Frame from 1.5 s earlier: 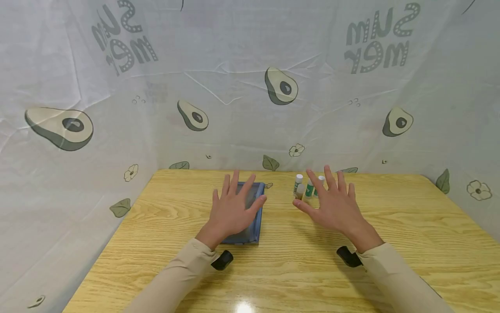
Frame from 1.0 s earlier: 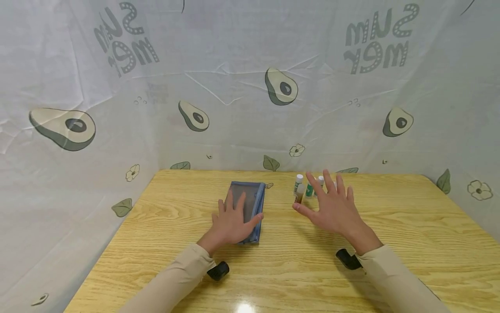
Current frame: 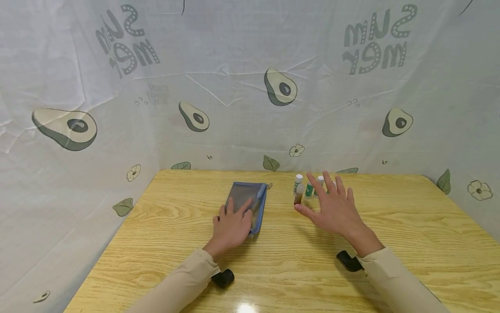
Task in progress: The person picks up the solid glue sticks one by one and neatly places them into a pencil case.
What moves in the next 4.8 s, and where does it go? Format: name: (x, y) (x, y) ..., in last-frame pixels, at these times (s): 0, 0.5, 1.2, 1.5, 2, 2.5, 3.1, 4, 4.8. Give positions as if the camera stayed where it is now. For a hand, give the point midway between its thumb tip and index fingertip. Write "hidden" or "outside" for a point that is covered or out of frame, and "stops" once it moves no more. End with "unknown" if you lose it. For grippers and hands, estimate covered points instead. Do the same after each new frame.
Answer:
green and white glue stick: hidden hidden (330, 192) (330, 192) (330, 192) (330, 192) (330, 192) (332, 189) (327, 172)
left hand: (255, 203) (245, 205) (243, 203) stops

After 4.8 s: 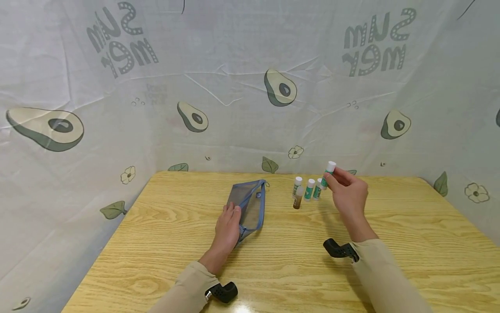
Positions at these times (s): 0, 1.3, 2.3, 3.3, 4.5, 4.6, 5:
green and white glue stick: (328, 174) (302, 165) (269, 190) (260, 208) (247, 213) stops
right hand: (333, 170) (307, 161) (276, 185) (268, 202) (267, 204) (267, 203) (269, 199)

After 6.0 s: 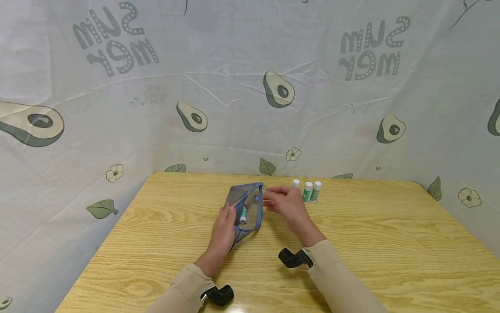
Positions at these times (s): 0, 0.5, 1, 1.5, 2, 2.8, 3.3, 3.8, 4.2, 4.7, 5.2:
right hand: (270, 191) (273, 182) (274, 181) (273, 182) (275, 179) (309, 166) (328, 162) (336, 161) (335, 163) (329, 172) (324, 181)

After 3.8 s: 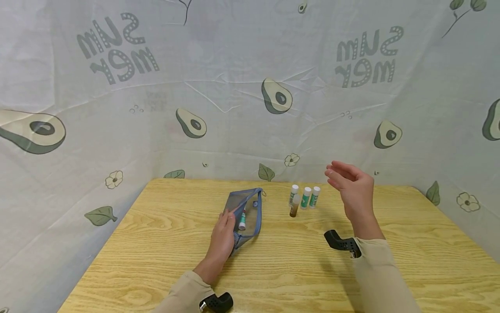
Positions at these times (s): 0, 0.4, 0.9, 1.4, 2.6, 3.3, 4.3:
green and white glue stick: (315, 197) (315, 197) (315, 197) (315, 197) (314, 197) (313, 196) (320, 182)
right hand: (334, 166) (333, 168) (327, 177) (322, 186) (320, 195) (318, 194) (326, 179)

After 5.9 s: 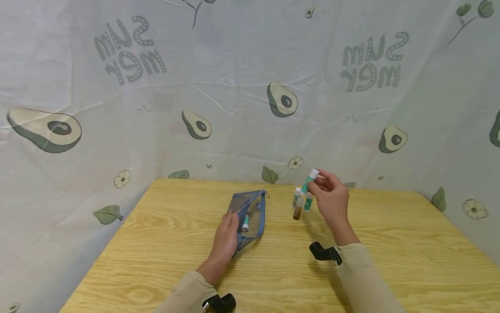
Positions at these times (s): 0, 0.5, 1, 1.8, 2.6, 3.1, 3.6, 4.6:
green and white glue stick: (309, 181) (296, 185) (276, 194) (266, 202) (257, 214) (252, 221) stops
right hand: (317, 175) (302, 178) (282, 187) (274, 196) (268, 209) (264, 212) (266, 209) (268, 204)

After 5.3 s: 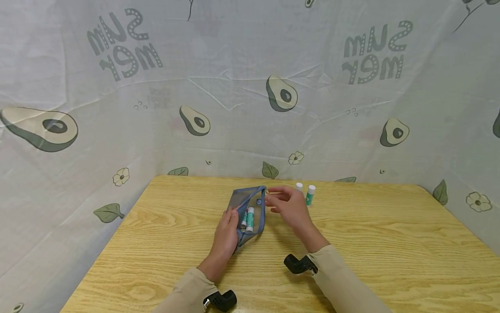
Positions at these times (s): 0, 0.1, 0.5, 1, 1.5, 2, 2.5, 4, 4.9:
right hand: (272, 193) (272, 192) (273, 187) (275, 186) (277, 184) (290, 177) (307, 169) (329, 165) (325, 172)

